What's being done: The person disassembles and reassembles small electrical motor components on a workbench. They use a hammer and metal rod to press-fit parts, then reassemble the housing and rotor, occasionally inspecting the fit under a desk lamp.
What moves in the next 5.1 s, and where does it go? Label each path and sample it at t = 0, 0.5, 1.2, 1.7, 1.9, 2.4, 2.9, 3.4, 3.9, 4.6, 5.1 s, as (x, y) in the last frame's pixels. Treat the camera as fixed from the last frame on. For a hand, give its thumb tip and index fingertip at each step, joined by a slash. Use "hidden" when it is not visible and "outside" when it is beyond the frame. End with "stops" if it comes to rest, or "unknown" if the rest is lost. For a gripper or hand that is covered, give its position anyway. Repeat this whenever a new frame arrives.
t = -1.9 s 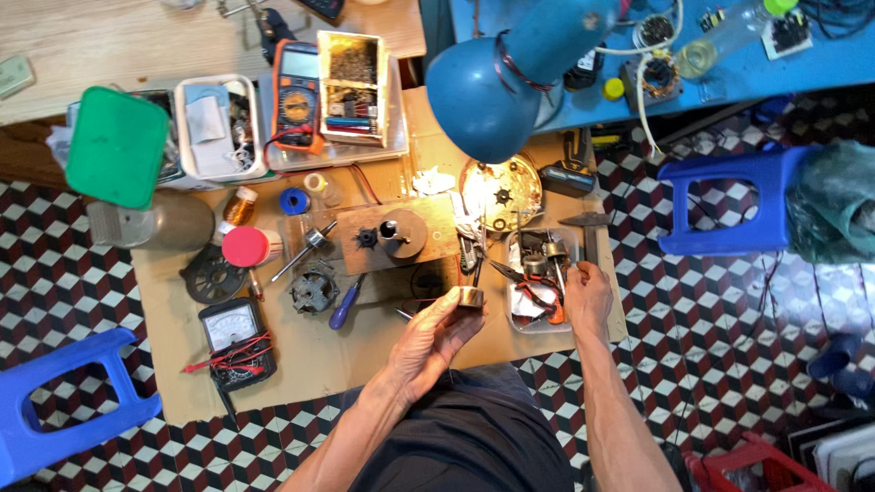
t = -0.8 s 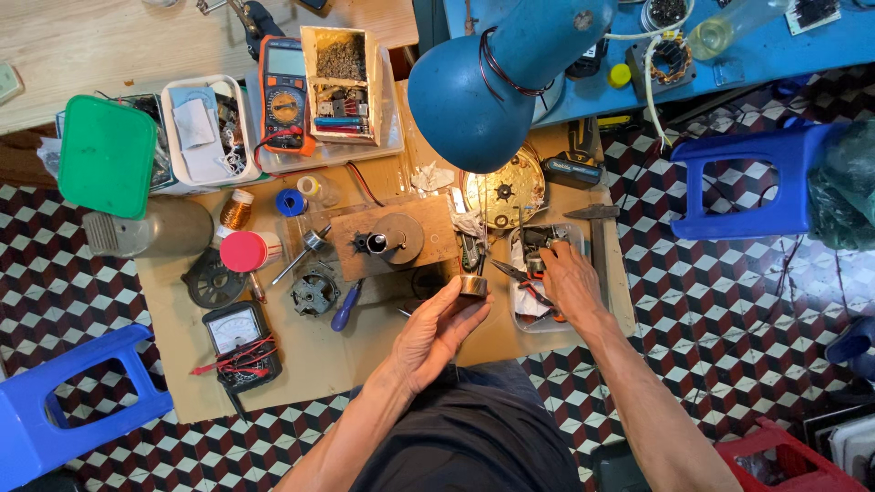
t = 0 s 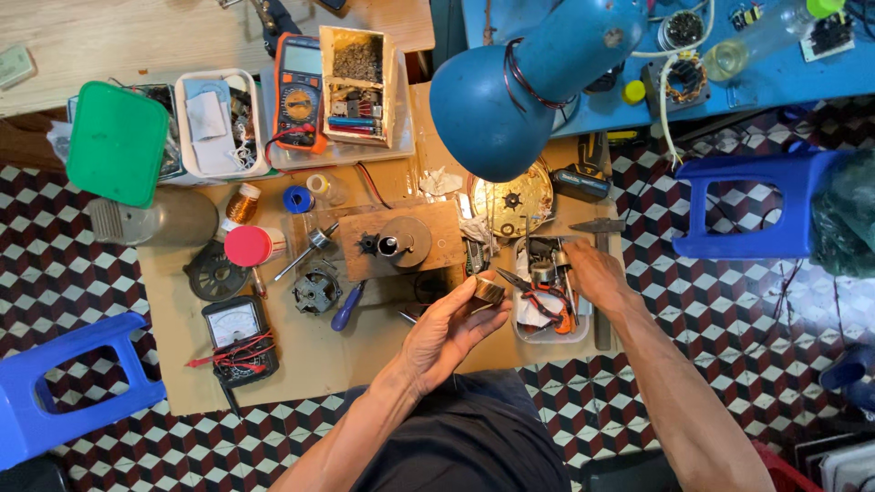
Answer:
cylindrical metal rotor core: (489, 290) (481, 266) (462, 228) (460, 214) (455, 200) (451, 185) (453, 179) (466, 186) (469, 190) (468, 192) (472, 198)
motor rotor with shaft: (562, 257) (574, 258) (492, 236) (489, 219) (488, 206) (485, 196) (488, 196) (500, 201) (503, 203) stops
left hand: (466, 282)/(492, 276) (470, 263)/(480, 247) (446, 229)/(462, 210) (443, 214)/(457, 196) (441, 200)/(452, 182) (437, 185)/(445, 163) (443, 177)/(457, 157) (455, 183)/(466, 162) (456, 186)/(467, 163) (455, 190)/(463, 165) (449, 195)/(467, 181)
right hand: (572, 266)/(565, 250) (581, 270)/(589, 258) (503, 253)/(510, 228) (496, 235)/(503, 205) (495, 220)/(500, 190) (495, 211)/(501, 190) (491, 209)/(500, 182) (499, 216)/(510, 187) (501, 217)/(513, 190) stops

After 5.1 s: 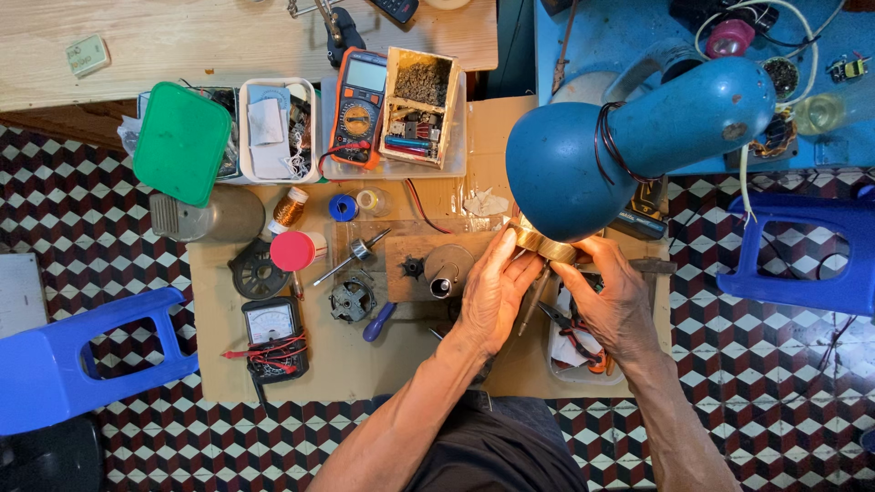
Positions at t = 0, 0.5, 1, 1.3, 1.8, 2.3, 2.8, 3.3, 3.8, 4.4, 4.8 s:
cylindrical metal rotor core: (528, 239) (541, 264) (524, 338) (423, 362) (377, 365) (386, 365) (351, 371) (458, 355) (502, 334) (499, 356) (556, 354)
motor rotor with shaft: (558, 250) (627, 291) (610, 292) stops
copper-wound stator with white cable: (774, 137) (774, 137) (774, 137) (774, 137) (774, 137) (774, 137) (774, 137) (774, 137) (774, 137) (765, 130) (818, 194)
left hand: (505, 236)/(522, 218) (525, 268)/(535, 243) (501, 328)/(527, 319) (401, 367)/(420, 345) (364, 363)/(377, 360) (375, 364)/(388, 348) (341, 371)/(350, 356) (439, 345)/(463, 349) (495, 329)/(493, 312) (493, 350)/(487, 331) (552, 368)/(546, 332)
right hand: (556, 270)/(568, 242) (630, 303)/(638, 280) (615, 304)/(618, 276) (563, 329)/(568, 311) (456, 387)/(474, 344) (445, 381)/(454, 346) (394, 392)/(399, 358) (588, 413)/(605, 393) (766, 242)/(808, 222) (720, 147)/(810, 106) (831, 206)/(824, 159)

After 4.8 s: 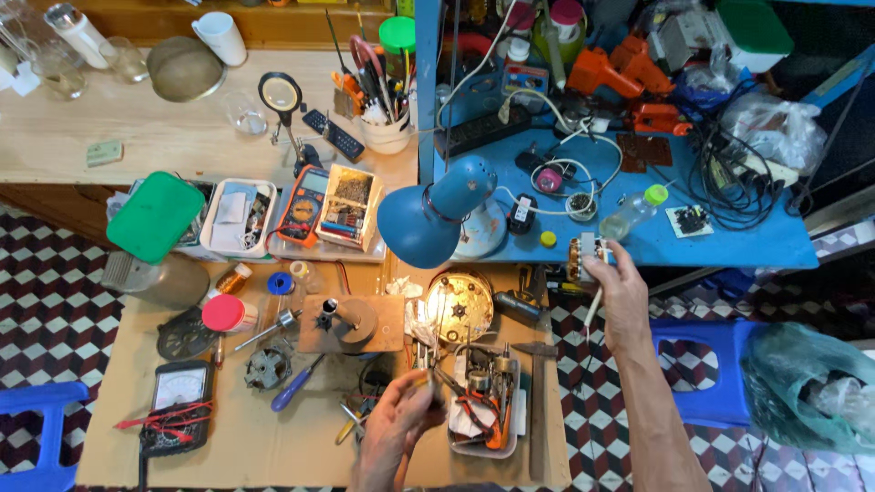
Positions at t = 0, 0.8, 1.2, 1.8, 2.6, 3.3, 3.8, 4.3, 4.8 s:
cylindrical metal rotor core: (429, 388) (418, 349) (414, 354) (408, 357) (395, 371) (437, 358) (438, 323) (440, 312) (439, 309)
copper-wound stator with white cable: (588, 258) (451, 349) (444, 354) (433, 361) (394, 371) (437, 360) (439, 325) (441, 313) (440, 310)
left hand: (421, 394)/(425, 373) (425, 372)/(416, 327) (417, 375)/(410, 333) (405, 376)/(405, 347) (373, 367)/(393, 359) (419, 347)/(442, 346) (416, 316)/(444, 319) (419, 301)/(443, 302) (417, 299)/(442, 298)
right hand: (585, 259)/(590, 238) (472, 349)/(448, 333) (459, 353)/(442, 340) (433, 366)/(439, 344) (374, 390)/(410, 340) (412, 377)/(454, 330) (413, 350)/(462, 300) (422, 338)/(465, 293) (423, 336)/(464, 292)

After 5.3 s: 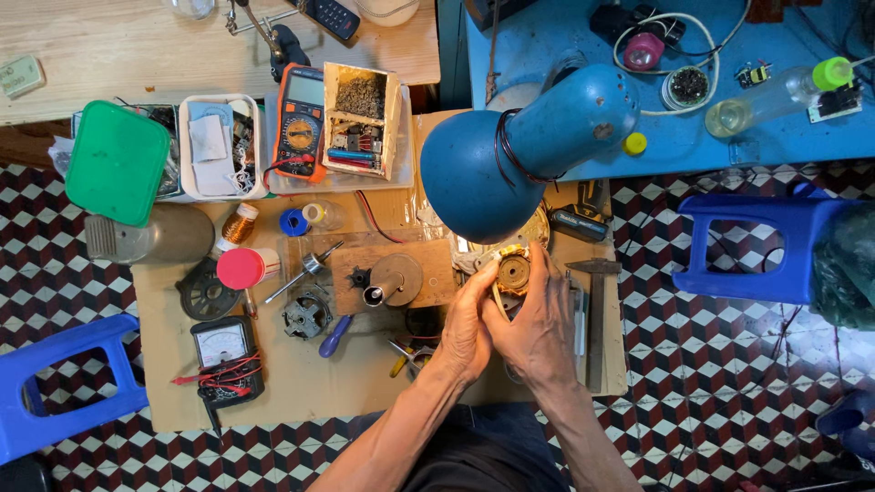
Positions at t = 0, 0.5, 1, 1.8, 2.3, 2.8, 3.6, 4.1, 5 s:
cylindrical metal rotor core: (513, 272) (545, 279) (521, 293) (465, 341) (417, 354) (352, 365) (347, 349) (434, 336) (485, 262)
copper-wound stator with white cable: (513, 273) (543, 278) (685, 193) (691, 132) (684, 138) stops
left hand: (487, 270)/(503, 259) (491, 253)/(530, 244) (500, 278)/(519, 284) (468, 339)/(474, 338) (412, 355)/(421, 342) (328, 367)/(349, 353) (319, 347)/(354, 340) (412, 331)/(429, 324) (493, 277)/(481, 239)
right hand: (483, 300)/(536, 241) (511, 294)/(575, 245) (641, 201)/(731, 167) (658, 152)/(723, 99) (549, 278)/(563, 259) (369, 303)/(375, 281) (355, 308)/(362, 287) (483, 324)/(483, 306) (513, 271)/(506, 253)

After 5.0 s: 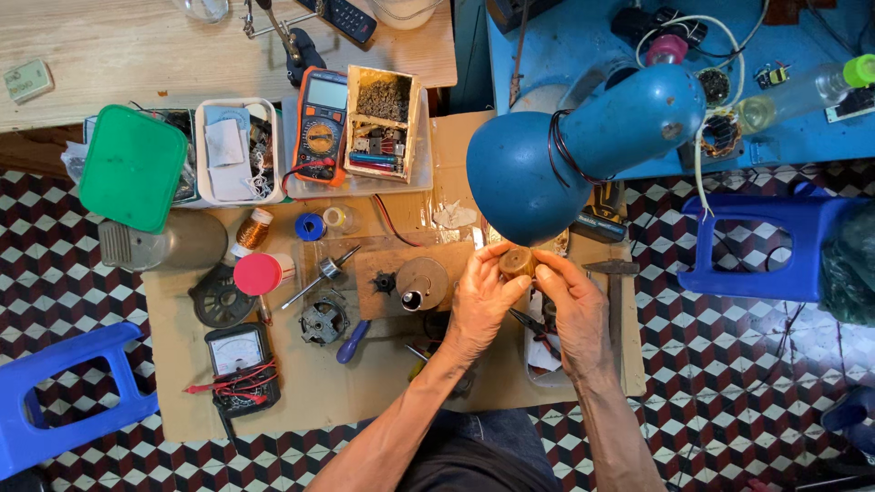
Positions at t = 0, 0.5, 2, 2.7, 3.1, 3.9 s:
cylindrical metal rotor core: (515, 264) (520, 264) (478, 335) (411, 334) (428, 336) (444, 347)
long steel rod: hidden hidden hidden (395, 319) (452, 408) (475, 384)
left hand: (525, 279)/(510, 242) (530, 287)/(503, 229) (476, 343)/(486, 331) (407, 338)/(408, 311) (417, 352)/(419, 314) (436, 367)/(432, 322)
right hand: (545, 273)/(535, 254) (541, 273)/(536, 250) (440, 326)/(447, 284) (409, 316)/(410, 293) (518, 403)/(527, 383) (521, 380)/(521, 363)

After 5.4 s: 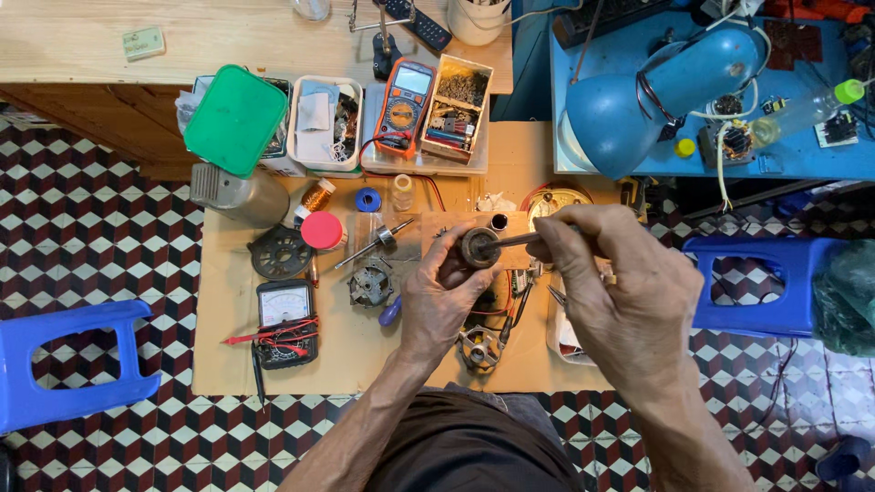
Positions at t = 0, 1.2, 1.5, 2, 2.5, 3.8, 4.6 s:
cylindrical metal rotor core: (479, 247) (522, 332) (513, 331) (546, 365) (535, 344) (517, 331) (543, 362)
long steel rod: (530, 238) (592, 307) (582, 312) (611, 318) (602, 319) (579, 304) (590, 332)
left hand: (495, 272)/(476, 224) (537, 360)/(531, 315) (536, 349)/(521, 306) (531, 340)/(560, 362) (554, 369)/(547, 328) (535, 352)/(519, 310) (558, 376)/(552, 359)
right hand: (547, 222)/(555, 215) (665, 266)/(638, 270) (655, 282)/(630, 281) (686, 266)/(655, 268) (670, 277)/(641, 283) (648, 283)/(616, 272) (650, 290)/(627, 289)

